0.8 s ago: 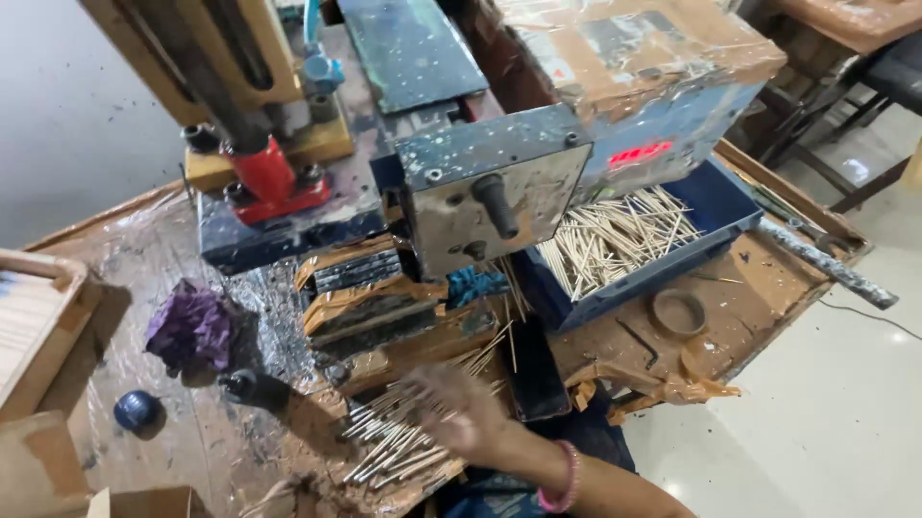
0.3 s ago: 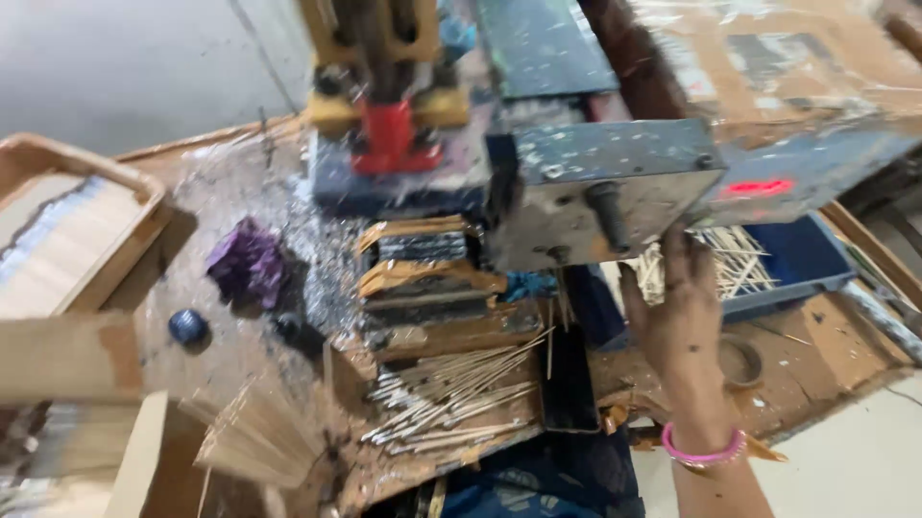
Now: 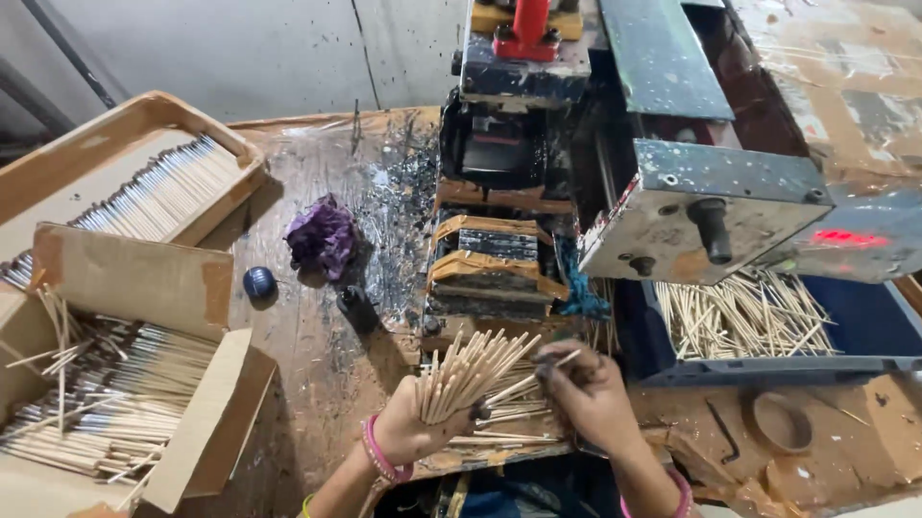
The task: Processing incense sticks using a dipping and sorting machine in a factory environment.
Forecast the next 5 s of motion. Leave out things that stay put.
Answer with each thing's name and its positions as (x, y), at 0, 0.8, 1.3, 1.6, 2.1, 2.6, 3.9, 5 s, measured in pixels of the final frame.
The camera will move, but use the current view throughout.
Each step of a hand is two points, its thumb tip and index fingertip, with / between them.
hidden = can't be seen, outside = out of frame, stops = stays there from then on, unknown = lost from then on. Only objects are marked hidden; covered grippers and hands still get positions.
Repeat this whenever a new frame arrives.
bundle of wooden sticks: (461, 378) (377, 184) (369, 197) (323, 278) (426, 340) (375, 188) (393, 292) (380, 226)
thin wooden stick: (530, 378) (476, 228) hidden hidden hidden hidden hidden hidden
thin wooden stick: hidden hidden hidden hidden (520, 337) (477, 228) hidden hidden
left hand: (462, 414)/(474, 376) (420, 221)/(420, 225) (409, 238)/(406, 230) (380, 311)/(368, 296) (441, 370)/(451, 344) (416, 225)/(415, 222) (417, 340)/(423, 315) (419, 254)/(407, 242)
right hand: (552, 374)/(548, 354) (546, 265)/(533, 242) (547, 254)/(555, 259) (629, 317)/(634, 309) (549, 336)/(541, 324) (546, 257)/(530, 242) (539, 327)/(532, 315) (568, 264)/(559, 231)

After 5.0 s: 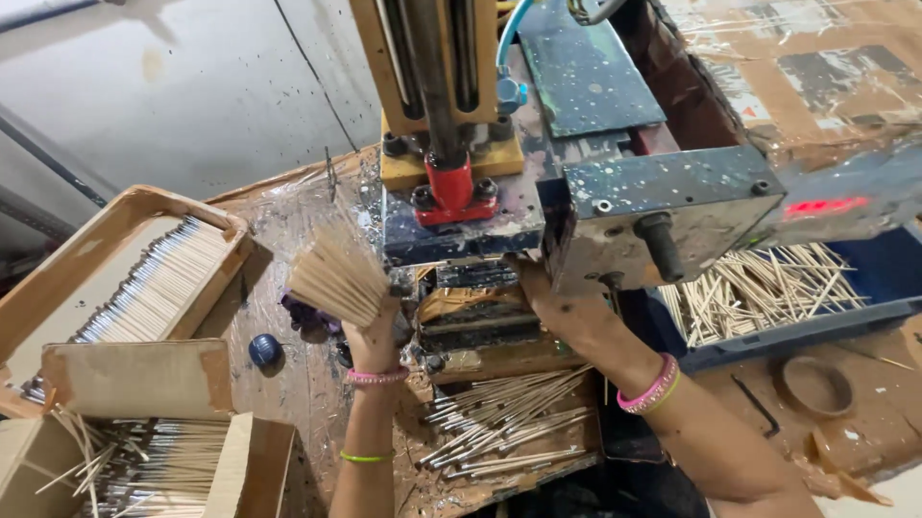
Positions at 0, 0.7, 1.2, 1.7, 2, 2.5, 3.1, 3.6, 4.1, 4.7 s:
bundle of wooden sticks: (343, 278) (397, 365) (337, 228) (352, 223) (311, 347) (390, 356) (335, 243) (336, 283) (325, 266) (311, 243)
thin wooden stick: hidden (482, 348) (438, 263) hidden hidden hidden hidden hidden hidden hidden
thin wooden stick: hidden hidden hidden hidden hidden (496, 366) (455, 253) hidden hidden hidden
left hand: (389, 296)/(375, 286) (422, 404)/(419, 375) (382, 282)/(381, 274) (398, 262)/(396, 257) (359, 375)/(349, 363) (423, 394)/(427, 371) (388, 270)/(382, 265) (383, 300)/(378, 300) unknown
right hand: (538, 277)/(519, 246) (533, 346)/(523, 332) (495, 277)/(484, 249) (544, 260)/(534, 235) (619, 312)/(618, 297) (541, 354)/(529, 342) (539, 287)/(510, 255) (535, 281)/(520, 255) (619, 343)/(628, 314) (515, 273)/(485, 252)

